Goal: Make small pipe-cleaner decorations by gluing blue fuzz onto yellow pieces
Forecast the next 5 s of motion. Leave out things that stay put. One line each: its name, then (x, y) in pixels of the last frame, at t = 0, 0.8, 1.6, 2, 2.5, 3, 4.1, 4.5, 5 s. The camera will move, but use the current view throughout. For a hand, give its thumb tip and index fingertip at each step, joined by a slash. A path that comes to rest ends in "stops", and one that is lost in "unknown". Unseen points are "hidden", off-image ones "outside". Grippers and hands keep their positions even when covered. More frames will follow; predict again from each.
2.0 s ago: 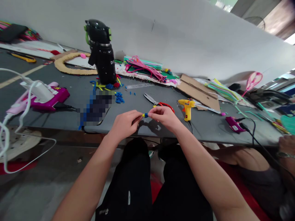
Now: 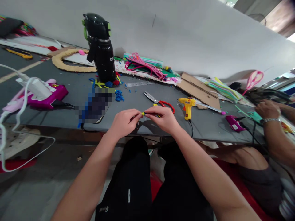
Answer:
yellow pipe cleaner with blue fuzzy tip: (142, 114) (143, 114) (136, 122) (139, 119) (149, 122) (147, 135) (145, 143) (142, 141) (143, 149)
left hand: (142, 115)/(142, 120) (141, 114)/(143, 117) (134, 102)/(132, 99) (104, 153)/(101, 151) unknown
right hand: (146, 116)/(143, 114) (146, 116)/(144, 114) (144, 124)/(141, 121) (152, 121)/(149, 116) (165, 124)/(162, 118) (159, 138)/(154, 128) (154, 140)/(149, 135) (171, 118)/(173, 125) (180, 95)/(176, 99)

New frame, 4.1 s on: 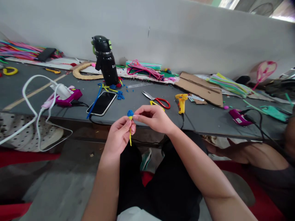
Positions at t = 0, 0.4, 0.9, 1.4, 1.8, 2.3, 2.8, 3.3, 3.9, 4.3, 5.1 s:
yellow pipe cleaner with blue fuzzy tip: (130, 124) (129, 124) (127, 127) (137, 133) (138, 127) (136, 124) stops
left hand: (133, 121)/(133, 124) (133, 123)/(133, 127) (131, 128)/(131, 133) (137, 132)/(138, 137) (136, 127)/(138, 128) (136, 127)/(138, 125) (135, 126)/(136, 125) (135, 127)/(137, 126) (134, 126)/(137, 124) (134, 127)/(138, 124) (133, 126)/(136, 126)
right hand: (134, 119)/(134, 118) (148, 102)/(152, 109) (161, 86)/(162, 92) (147, 130)/(137, 113) (140, 133)/(137, 128) (141, 128)/(138, 123) (139, 125)/(136, 121) stops

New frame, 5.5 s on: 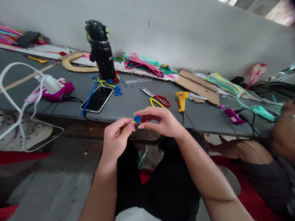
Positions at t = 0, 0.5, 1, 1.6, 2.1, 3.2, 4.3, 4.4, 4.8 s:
right hand: (141, 129)/(135, 116) (140, 125)/(137, 122) (142, 128)/(135, 121) (142, 127)/(137, 120) (142, 127)/(135, 117) (137, 123)/(135, 123) (138, 121)/(137, 121) (138, 120)/(138, 121) (138, 117)/(137, 118)

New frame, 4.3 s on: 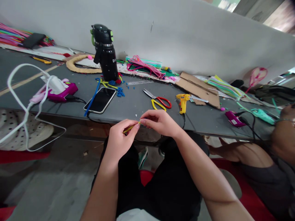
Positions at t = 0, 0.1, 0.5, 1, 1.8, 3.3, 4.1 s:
yellow pipe cleaner with blue fuzzy tip: (136, 125) (136, 125) (138, 122) (137, 122) (138, 122) (133, 119) (120, 116)
left hand: (139, 126)/(141, 126) (139, 126)/(141, 125) (137, 125)/(139, 124) (137, 125)/(139, 123) (138, 125)/(140, 125) (133, 122)/(135, 124) (121, 118)/(123, 120)
right hand: (142, 122)/(140, 122) (142, 121)/(140, 122) (142, 118)/(140, 119) (142, 119)/(141, 119) (143, 118)/(142, 120) (139, 111)/(136, 111) (124, 94)/(124, 95)

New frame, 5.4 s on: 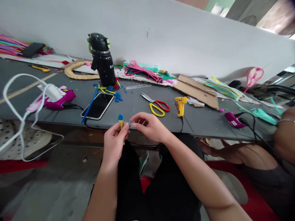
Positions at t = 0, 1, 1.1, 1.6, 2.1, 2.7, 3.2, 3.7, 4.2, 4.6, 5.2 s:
yellow pipe cleaner with blue fuzzy tip: (121, 123) (124, 125) (124, 126) (125, 128) (128, 126) (127, 126) (137, 127) (126, 127) stops
yellow hot glue gun: (181, 104) (181, 104) (181, 104) (181, 104) (181, 104) (181, 103) (180, 99) (148, 123) stops
small blue fuzz piece: (130, 125) hidden hidden hidden hidden (136, 129) (133, 127) (131, 125) stops
left hand: (129, 125)/(129, 127) (133, 127)/(134, 128) (133, 128)/(134, 129) (134, 130)/(134, 133) (136, 127)/(137, 128) (137, 128)/(135, 133) (138, 130)/(138, 134) (130, 128)/(130, 130) stops
right hand: (132, 125)/(130, 124) (131, 125)/(132, 126) (131, 125)/(133, 127) (130, 127)/(134, 132) (135, 124)/(138, 125) (176, 112)/(188, 122) (174, 107)/(173, 106) (148, 130)/(151, 130) stops

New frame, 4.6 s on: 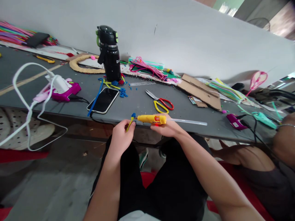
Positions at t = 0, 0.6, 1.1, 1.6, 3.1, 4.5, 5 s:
yellow pipe cleaner with blue fuzzy tip: (130, 122) (130, 122) (131, 122) (131, 122) (137, 120) (144, 121) (145, 122)
yellow hot glue gun: (153, 119) (153, 119) (153, 119) (153, 118) (184, 101) (183, 105) (183, 105)
small blue fuzz piece: (136, 120) (135, 120) (136, 120) (136, 120) (143, 124) (148, 120) (149, 119)
left hand: (135, 123)/(135, 125) (135, 123)/(135, 126) (136, 123)/(136, 126) (137, 123)/(136, 127) (143, 123)/(142, 128) (145, 124)/(148, 127) (146, 125)/(147, 129)
right hand: (152, 126)/(156, 126) (152, 126)/(156, 126) (152, 126)/(157, 126) (153, 125)/(158, 125) (180, 112)/(187, 116) (150, 120)/(150, 121) (150, 120)/(151, 121)

